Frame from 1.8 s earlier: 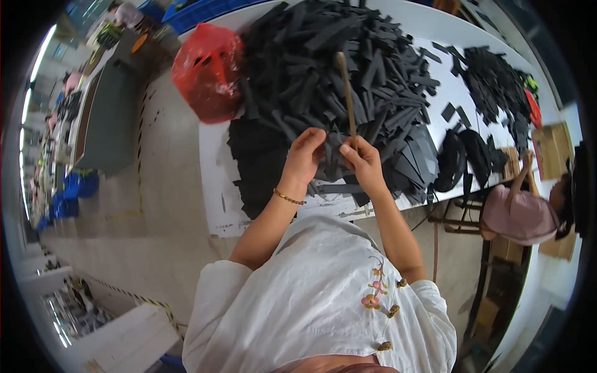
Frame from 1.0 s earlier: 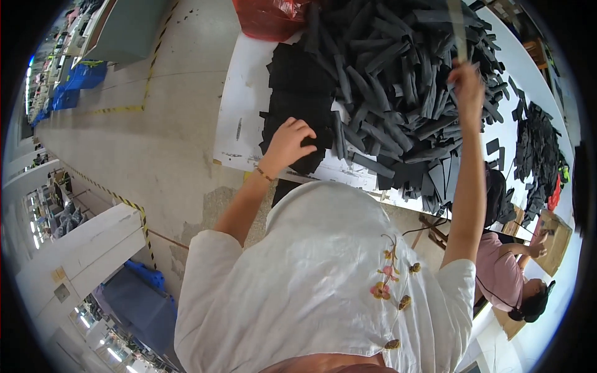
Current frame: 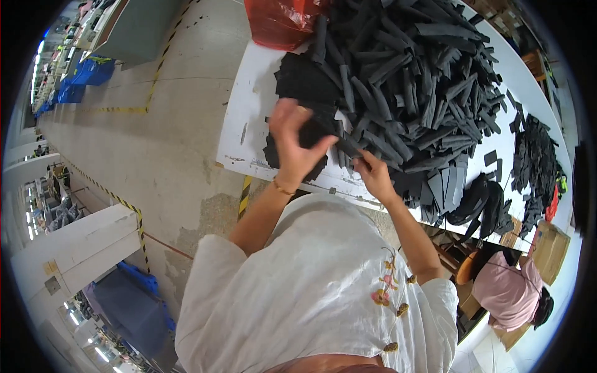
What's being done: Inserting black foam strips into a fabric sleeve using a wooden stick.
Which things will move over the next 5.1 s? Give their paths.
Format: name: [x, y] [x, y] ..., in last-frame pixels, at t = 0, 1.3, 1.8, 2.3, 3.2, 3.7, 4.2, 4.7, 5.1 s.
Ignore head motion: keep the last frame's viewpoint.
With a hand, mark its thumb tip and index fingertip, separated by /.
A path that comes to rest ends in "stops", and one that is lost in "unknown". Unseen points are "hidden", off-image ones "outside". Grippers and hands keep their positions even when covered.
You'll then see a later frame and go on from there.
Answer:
flat wooden stick: [338, 141] [375, 101] [459, 53] [387, 102] [318, 135] [326, 151] [369, 156] [370, 105] [518, 110]
black fabric sleeve: [334, 136] [336, 133] [386, 109] hidden hidden hidden hidden hidden hidden
black fabric sleeve: hidden hidden hidden hidden [319, 138] [312, 130] [323, 128] [371, 151] [454, 97]
left hand: [329, 135]/[304, 115] [324, 98]/[334, 104] [369, 142]/[368, 159] [315, 140]/[312, 137] [313, 123]/[315, 118] [302, 105]/[308, 112] [281, 87]/[292, 98] [367, 154]/[364, 164] [342, 169]/[339, 172]
right hand: [355, 164]/[354, 153] [353, 137]/[354, 137] [413, 74]/[412, 76] [421, 131]/[419, 124] [344, 159]/[342, 158] [342, 173]/[345, 175] [362, 195]/[377, 181] [376, 141]/[384, 151] [488, 117]/[479, 127]

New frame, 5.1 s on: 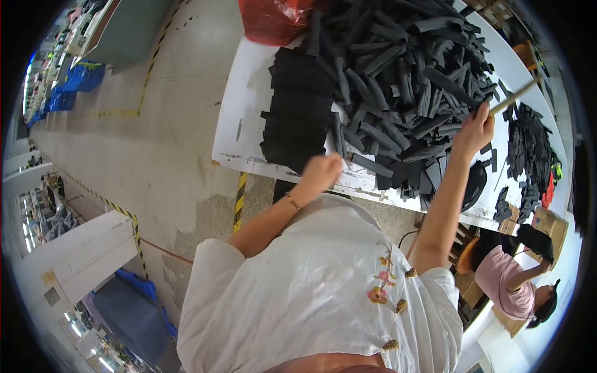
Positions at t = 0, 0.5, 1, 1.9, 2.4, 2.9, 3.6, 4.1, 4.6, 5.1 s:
flat wooden stick: [512, 98] [423, 98] [354, 140] [335, 136] [363, 161] [363, 128] [423, 95] [519, 96] [362, 138] [346, 143]
black fabric sleeve: hidden hidden [307, 126] [330, 123] [315, 118] [334, 131] [375, 141] [469, 109] hidden hidden
left hand: [342, 159]/[339, 163] [306, 134]/[304, 131] [316, 131]/[313, 129] [325, 97]/[333, 104] [283, 75]/[292, 86] [303, 107]/[314, 114] [372, 156]/[366, 171] [309, 147]/[307, 140] [301, 139]/[301, 135] [308, 135]/[308, 131]
right hand: [484, 105]/[475, 115] [444, 130]/[445, 122] [388, 158]/[380, 144] [344, 162]/[344, 158] [375, 191]/[381, 186] [367, 153]/[372, 152] [392, 128]/[393, 131] [489, 99]/[491, 106] [396, 155]/[395, 151] [375, 154]/[374, 149]

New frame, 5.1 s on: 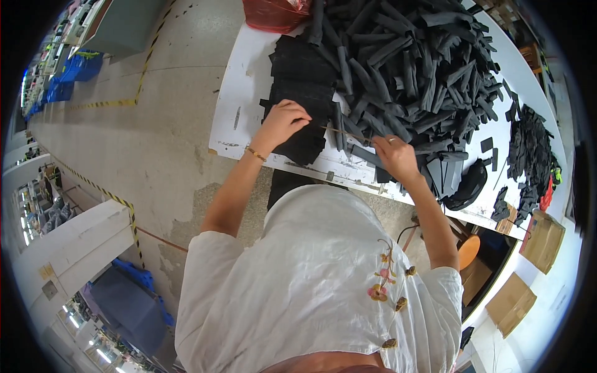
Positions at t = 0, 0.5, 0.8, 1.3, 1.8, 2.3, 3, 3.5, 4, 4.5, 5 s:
flat wooden stick: [347, 133] [307, 115] [317, 133] [350, 124] [383, 67] [553, 75] [374, 123] [369, 126] [364, 120] [320, 109] [318, 122]
black fabric sleeve: [302, 119] [309, 118] [299, 111] [327, 124] [359, 119] [501, 30] hidden hidden hidden hidden hidden
black fabric sleeve: hidden hidden hidden hidden hidden hidden [312, 100] [308, 102] [310, 99] [315, 102] [299, 99]
left hand: [308, 123]/[309, 120] [305, 109]/[313, 108] [295, 93]/[302, 96] [294, 83]/[299, 86] [357, 130]/[352, 141] [333, 135]/[332, 135] [323, 109]/[320, 103] [325, 115]/[322, 110] [322, 107]/[322, 104] [307, 96]/[302, 84] [293, 77]/[299, 81]
right hand: [376, 146]/[376, 140] [327, 145]/[328, 141] [335, 157]/[338, 157] [352, 152]/[356, 147] [374, 100]/[374, 105] [520, 53]/[512, 50] [404, 140]/[405, 135] [399, 143]/[400, 140] [398, 137]/[399, 132] [343, 137]/[341, 129] [337, 152]/[340, 154]

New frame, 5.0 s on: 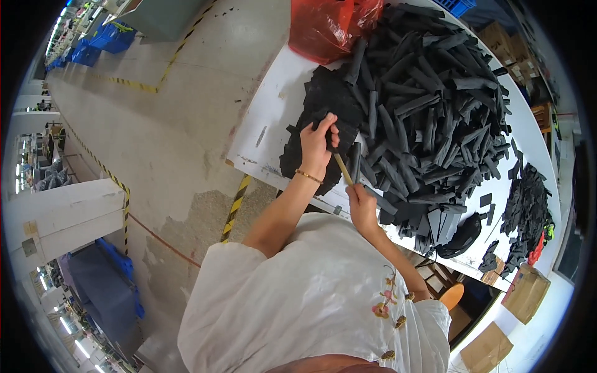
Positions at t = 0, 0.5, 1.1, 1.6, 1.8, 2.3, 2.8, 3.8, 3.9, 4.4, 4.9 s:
flat wooden stick: [338, 159] [367, 192] [390, 113] [540, 140] [530, 145] [395, 155] [363, 135] [362, 171] [393, 152] [447, 131] [536, 167]
black fabric sleeve: [326, 133] [335, 141] [368, 144] [490, 117] [498, 143] hidden hidden hidden hidden hidden hidden
black fabric sleeve: hidden hidden hidden hidden hidden [344, 109] [358, 128] [337, 132] [364, 158] [393, 161] [493, 155]
left hand: [326, 112]/[330, 117] [322, 101]/[323, 107] [366, 140]/[363, 150] [360, 180]/[360, 190] [343, 135]/[342, 132] [346, 112]/[345, 108] [371, 144]/[376, 135] [323, 107]/[330, 120] [335, 117]/[343, 128] [388, 169]/[382, 183] [367, 138]/[364, 135]
right hand: [350, 190]/[353, 192] [376, 222]/[381, 220] [376, 147]/[375, 151] [507, 128]/[499, 131] [514, 146]/[516, 149] [418, 183]/[420, 176] [384, 163]/[384, 155] [371, 207]/[383, 197] [371, 175]/[379, 167] [407, 148]/[405, 153] [516, 160]/[510, 164]

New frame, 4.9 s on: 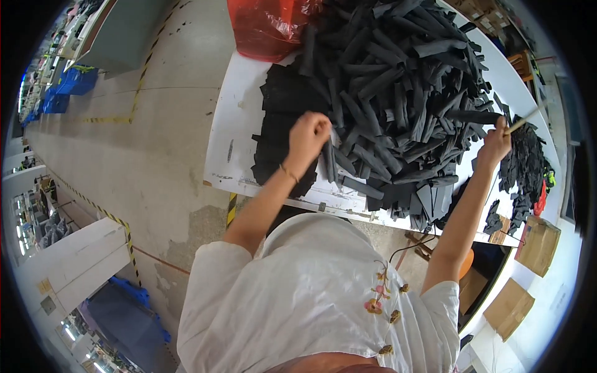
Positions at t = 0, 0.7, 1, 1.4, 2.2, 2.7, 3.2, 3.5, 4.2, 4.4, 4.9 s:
flat wooden stick: [522, 121] [361, 132] [343, 134] [302, 134] [349, 194] [360, 111] [475, 109] [365, 155] [303, 153] [293, 141] [341, 189]
black fabric sleeve: hidden [299, 107] [308, 119] [303, 137] [310, 150] [354, 159] hidden hidden hidden hidden hidden
black fabric sleeve: hidden hidden hidden hidden hidden hidden hidden [292, 135] [304, 156] [300, 149] [298, 153]
left hand: [331, 130]/[328, 128] [306, 113]/[305, 109] [321, 127]/[319, 123] [303, 133]/[314, 135] [278, 112]/[289, 124] [355, 159]/[351, 165] [305, 149]/[302, 144] [300, 143]/[298, 140] [290, 138]/[286, 128] [294, 141]/[304, 144] [266, 122]/[277, 132]
right hand: [498, 117]/[493, 123] [397, 152]/[396, 146] [372, 148]/[370, 140] [324, 163]/[324, 157] [362, 227]/[368, 222] [362, 150]/[363, 153] [464, 135]/[469, 135] [396, 173]/[395, 166] [327, 177]/[329, 176] [317, 175]/[320, 176] [358, 217]/[363, 213]

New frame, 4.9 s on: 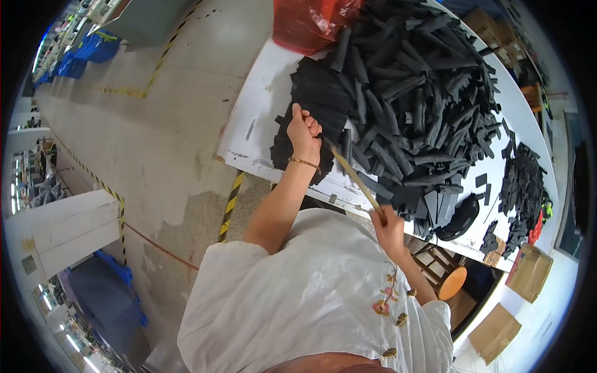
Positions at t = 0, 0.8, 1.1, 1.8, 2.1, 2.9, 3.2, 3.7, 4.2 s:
flat wooden stick: [357, 181] [461, 135] [505, 148] [357, 152] [341, 145] [342, 152] [346, 146] [350, 108] [350, 145]
black fabric sleeve: [323, 139] [400, 160] [464, 147] hidden hidden hidden hidden hidden hidden
black fabric sleeve: hidden hidden hidden [312, 131] [338, 139] [294, 101] [296, 98] [336, 125] [303, 104]
left hand: [297, 104]/[306, 115] [385, 175]/[379, 189] [339, 157]/[338, 153] [325, 138]/[325, 135] [344, 140]/[341, 118] [288, 88]/[298, 90] [310, 97]/[318, 100] [348, 137]/[352, 143] [310, 106]/[321, 106]
right hand: [370, 210]/[375, 207] [424, 144]/[416, 147] [486, 149]/[480, 153] [388, 168]/[386, 160] [357, 169]/[354, 156] [364, 186]/[365, 184] [364, 177]/[365, 175] [361, 150]/[362, 147] [368, 177]/[371, 174]

